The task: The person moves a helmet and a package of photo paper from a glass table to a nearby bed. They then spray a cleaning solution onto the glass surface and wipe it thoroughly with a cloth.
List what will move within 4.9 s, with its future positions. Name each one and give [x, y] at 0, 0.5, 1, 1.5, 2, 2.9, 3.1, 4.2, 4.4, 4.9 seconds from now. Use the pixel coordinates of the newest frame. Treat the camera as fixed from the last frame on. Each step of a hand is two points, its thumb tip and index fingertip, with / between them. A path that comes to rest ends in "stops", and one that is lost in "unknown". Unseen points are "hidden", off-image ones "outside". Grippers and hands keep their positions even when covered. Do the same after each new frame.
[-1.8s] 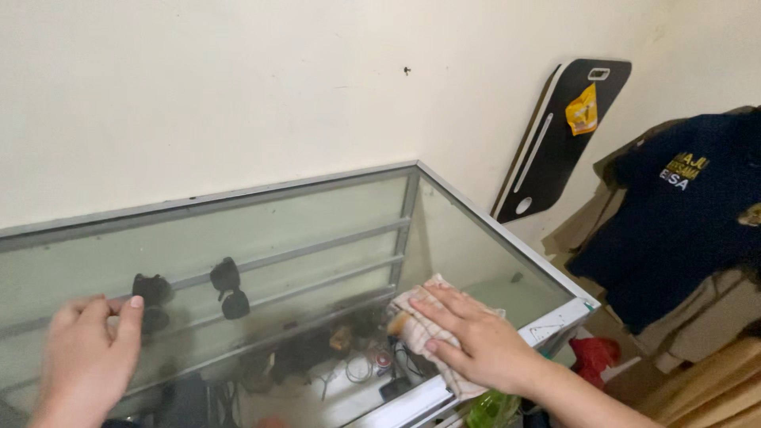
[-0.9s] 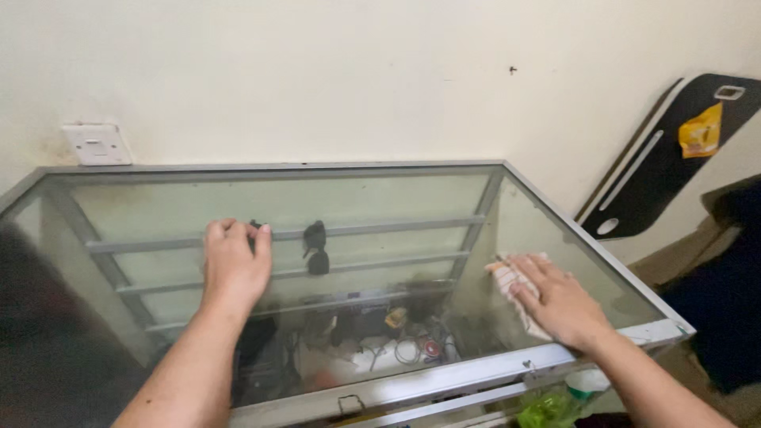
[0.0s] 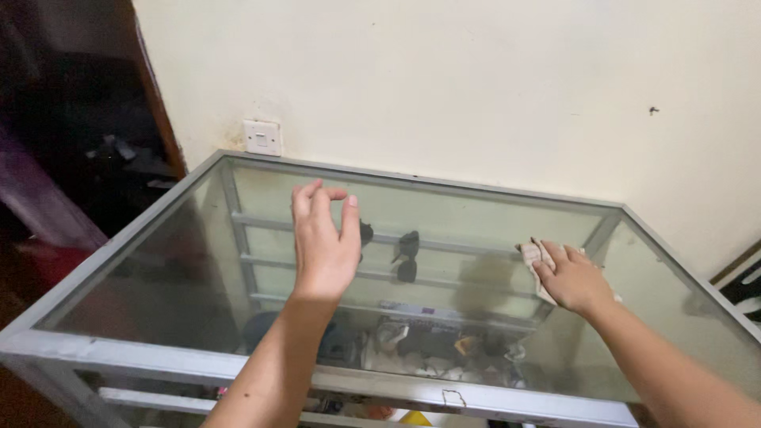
white checked cloth: [547, 269] [301, 342] [408, 248] [353, 277] [190, 306] [238, 175] [221, 169] [119, 341] [188, 398] [285, 350]
left hand: [349, 203]/[340, 198] [222, 201]/[211, 203] [92, 247]/[58, 247] [85, 246]/[46, 250] [76, 238]/[42, 246] [67, 243]/[36, 249] [64, 237]/[35, 244] [166, 212]/[157, 188] [300, 235]/[298, 211] [290, 230]/[285, 210]
right hand: [531, 261]/[539, 236] [305, 358]/[282, 313] [390, 243]/[398, 217] [343, 276]/[333, 244] [199, 307]/[182, 276] [227, 168]/[251, 156] [202, 165]/[220, 152] [82, 372]/[49, 336] [135, 391]/[136, 372] [296, 371]/[265, 333]

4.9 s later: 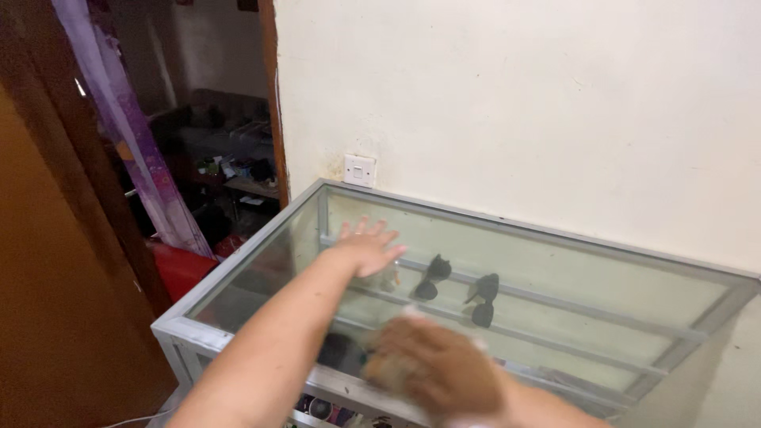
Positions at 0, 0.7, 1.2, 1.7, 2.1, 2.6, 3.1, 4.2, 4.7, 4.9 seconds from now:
white checked cloth: [407, 360] [392, 315] [383, 261] [437, 228] [366, 204] [327, 196] [271, 243] [462, 359] [569, 294] [444, 283]
left hand: [403, 250]/[396, 232] [271, 242]/[247, 216] [275, 242]/[253, 221] [276, 244]/[256, 224] [272, 247]/[252, 227] [270, 243]/[252, 227] [226, 205]/[209, 194] [360, 278]/[347, 244] [340, 246]/[328, 218] [311, 227]/[294, 203]
right hand: [415, 382]/[389, 341] [390, 322]/[377, 284] [386, 272]/[382, 246] [428, 222]/[437, 203] [354, 197]/[369, 184] [315, 193]/[324, 177] [256, 248]/[255, 221] [471, 372]/[457, 321] [552, 289]/[556, 262] [447, 295]/[446, 264]

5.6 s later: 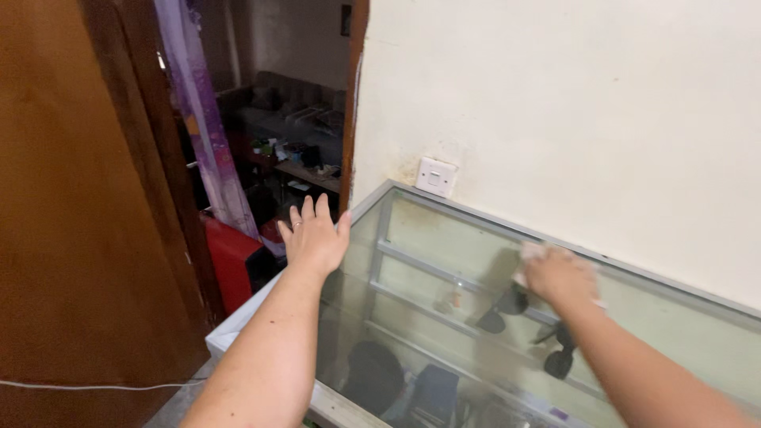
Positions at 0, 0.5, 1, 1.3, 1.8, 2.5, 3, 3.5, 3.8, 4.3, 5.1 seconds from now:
white checked cloth: [537, 266] [329, 194] [395, 186] [501, 241] [365, 181] [418, 214] [442, 231] [447, 259] [421, 234] [407, 273] [331, 423]
left hand: [347, 213]/[320, 194] [293, 185]/[273, 175] [300, 191]/[283, 185] [306, 193]/[290, 191] [305, 190]/[292, 192] [305, 190]/[292, 191] [308, 194]/[298, 193] [307, 194]/[300, 197] [306, 194]/[301, 200] [309, 191]/[304, 197] [231, 184]/[230, 185]
right hand: [519, 273]/[536, 255] [338, 186]/[339, 180] [398, 178]/[397, 180] [454, 218]/[484, 208] [373, 183]/[367, 170] [417, 219]/[416, 207] [431, 222]/[444, 210] [438, 251]/[424, 238] [410, 229]/[409, 211] [399, 275]/[390, 247] outside/[291, 391]

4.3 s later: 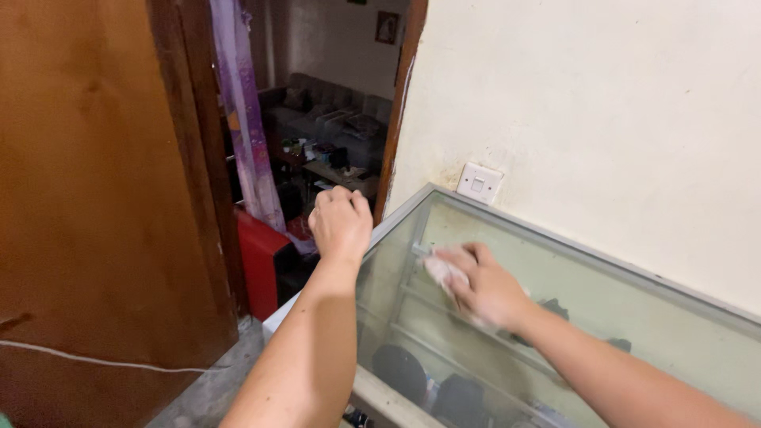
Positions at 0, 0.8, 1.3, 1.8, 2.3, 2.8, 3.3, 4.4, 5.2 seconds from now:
white checked cloth: [452, 279] [391, 424] [305, 315] [346, 248] [375, 219] [405, 196] [447, 208] [626, 284] [745, 358]
left hand: [357, 193]/[350, 198] [294, 181]/[290, 182] [285, 232]/[264, 219] [329, 252]/[300, 226] [332, 259]/[301, 234] [331, 261]/[299, 242] [330, 261]/[298, 249] [321, 268]/[285, 245] [614, 335]/[584, 287]
right hand: [444, 281]/[435, 252] outside/[351, 389] [265, 313]/[265, 288] [331, 243]/[334, 239] [368, 209]/[372, 210] [400, 182]/[407, 176] [446, 200]/[449, 190] [633, 277]/[630, 264] [753, 356]/[747, 332]

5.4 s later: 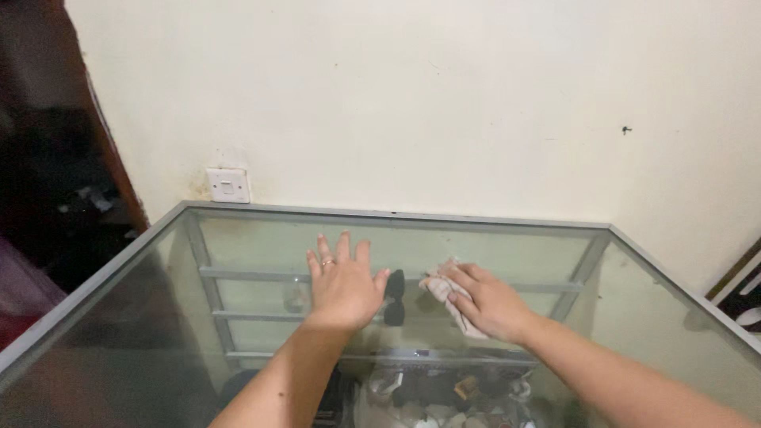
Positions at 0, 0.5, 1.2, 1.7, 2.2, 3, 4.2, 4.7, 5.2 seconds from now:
white checked cloth: [453, 296] [522, 249] [383, 230] [549, 235] [507, 238] [660, 272] outside outside outside
left hand: [383, 274]/[361, 243] [384, 273]/[359, 248] [372, 275]/[350, 254] [371, 281]/[352, 258] [347, 290]/[329, 268] [358, 286]/[339, 266] [349, 272]/[332, 254] stops
right hand: [456, 295]/[446, 268] [518, 239]/[526, 234] [383, 226]/[378, 209] [548, 228]/[554, 219] [509, 233]/[504, 218] [664, 269]/[674, 252] [756, 417]/outside outside outside

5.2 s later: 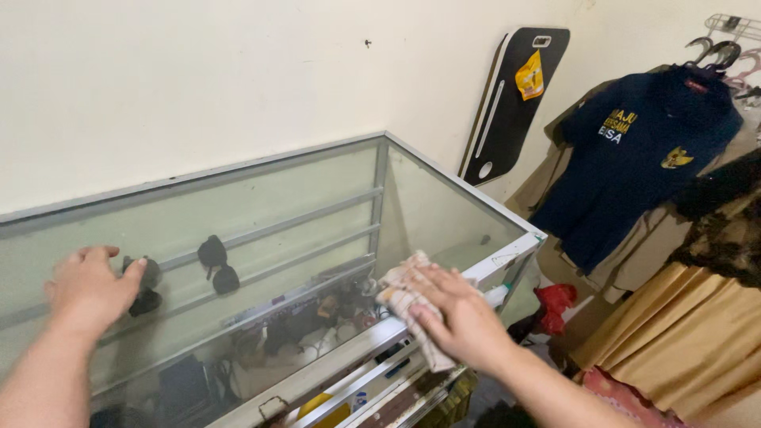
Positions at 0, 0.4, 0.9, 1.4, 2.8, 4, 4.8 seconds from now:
white checked cloth: [419, 309] [456, 243] [421, 279] [315, 318] [414, 211] [330, 185] [196, 220]
left hand: [140, 264]/[109, 252] [146, 262]/[117, 247] [151, 267]/[123, 251] [151, 272]/[122, 255] [141, 268]/[118, 252] [108, 271]/[119, 249] [91, 274]/[98, 261]
right hand: [420, 304]/[415, 279] [436, 236]/[439, 219] [406, 274]/[399, 251] [313, 323]/[295, 288] [400, 204]/[399, 188] [317, 178]/[327, 164] [190, 222]/[177, 200]

